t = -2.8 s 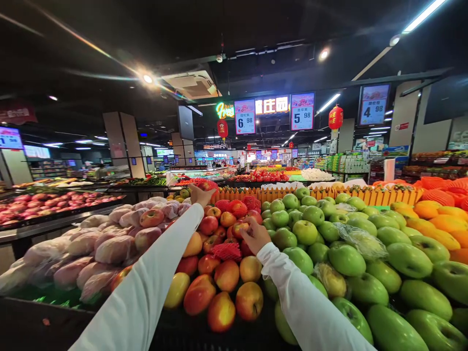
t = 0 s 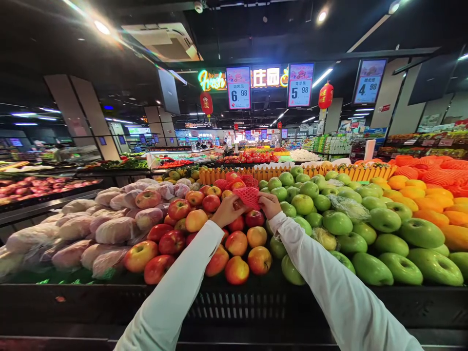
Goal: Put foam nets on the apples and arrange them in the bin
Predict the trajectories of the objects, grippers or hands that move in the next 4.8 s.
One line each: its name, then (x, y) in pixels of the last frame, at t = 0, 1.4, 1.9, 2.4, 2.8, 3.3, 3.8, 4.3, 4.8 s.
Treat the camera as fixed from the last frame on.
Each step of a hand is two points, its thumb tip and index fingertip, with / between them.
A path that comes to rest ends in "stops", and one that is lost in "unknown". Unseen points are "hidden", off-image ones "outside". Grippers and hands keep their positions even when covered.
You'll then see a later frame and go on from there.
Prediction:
red foam net: (248, 198) (256, 193) (253, 196) (250, 200) (246, 197) (244, 200) (247, 198) (251, 194) (244, 193)
red apple: hidden (233, 186) (237, 190) (240, 192) (243, 196) (244, 199) (248, 199) (253, 197) (256, 198)
left hand: (249, 205)/(247, 200) (226, 184)/(230, 186) (235, 191)/(232, 189) (242, 198)/(247, 191) (240, 194)/(239, 190) unknown

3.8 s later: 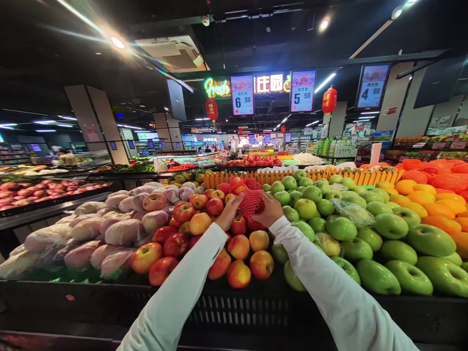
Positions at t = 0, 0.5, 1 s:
left hand: (243, 195)/(245, 200) (246, 198)/(242, 200) (241, 196)/(239, 192)
right hand: (249, 214)/(253, 198) (253, 210)/(257, 195) (249, 210)/(258, 187)

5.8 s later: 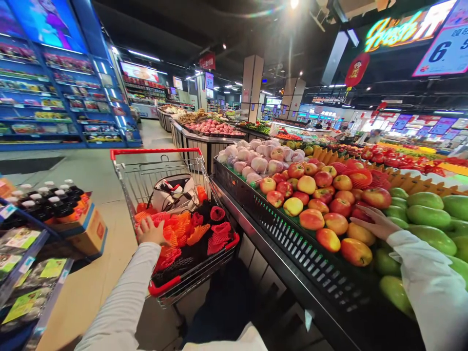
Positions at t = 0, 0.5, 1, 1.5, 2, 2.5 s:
bunch of orange and red foam nets: (162, 220) (166, 216) (225, 184) (365, 205) (361, 187) (361, 199)
red foam net: hidden hidden hidden hidden (381, 207) (391, 203)
left hand: (169, 240)/(162, 223) (168, 219)/(161, 219) (229, 185)/(225, 180) (364, 203)/(375, 201) (357, 186)/(359, 180) (358, 203)/(363, 192)

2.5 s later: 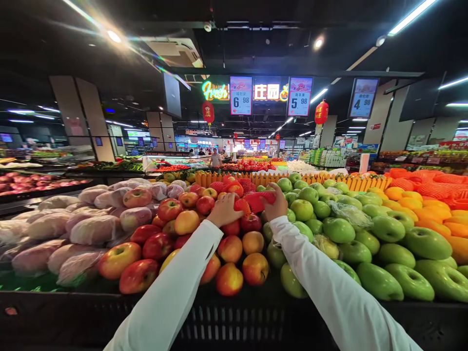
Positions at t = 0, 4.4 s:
left hand: (241, 212)/(240, 200) (259, 217)/(253, 198)
right hand: (260, 198)/(266, 184) (247, 219)/(244, 199)

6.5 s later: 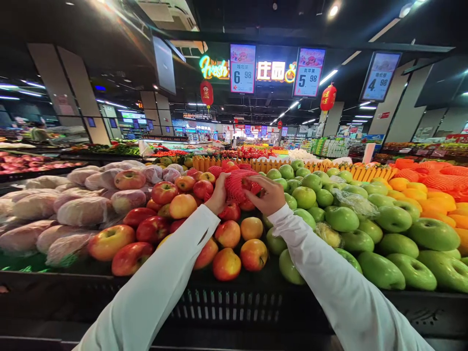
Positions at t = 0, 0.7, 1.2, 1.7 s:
red foam net: (238, 186) (245, 185) (255, 190) (245, 203)
dark red apple: (244, 186) (253, 182) (259, 187) (245, 203)
left hand: (231, 173)/(236, 179) (240, 173)/(238, 179) (243, 180)/(241, 188) (224, 187)/(221, 187)
right hand: (243, 191)/(243, 181) (249, 187)/(260, 176) (251, 186)/(266, 178) (241, 216)/(248, 195)

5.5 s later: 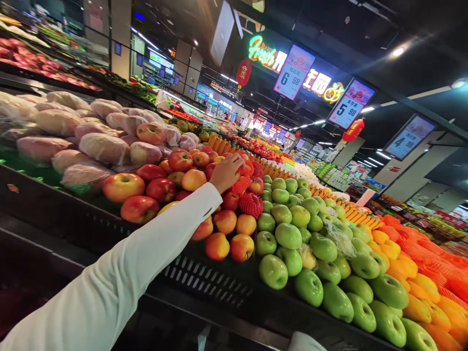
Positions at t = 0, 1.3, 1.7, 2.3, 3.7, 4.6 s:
bunch of orange and red foam nets: (241, 183) (241, 181) (233, 181) (241, 175) (244, 193) (227, 190)
left hand: (236, 171)/(243, 170) (233, 170)/(241, 169) (233, 172)/(241, 170) (234, 167)/(237, 162) (254, 189)/(253, 187) unknown

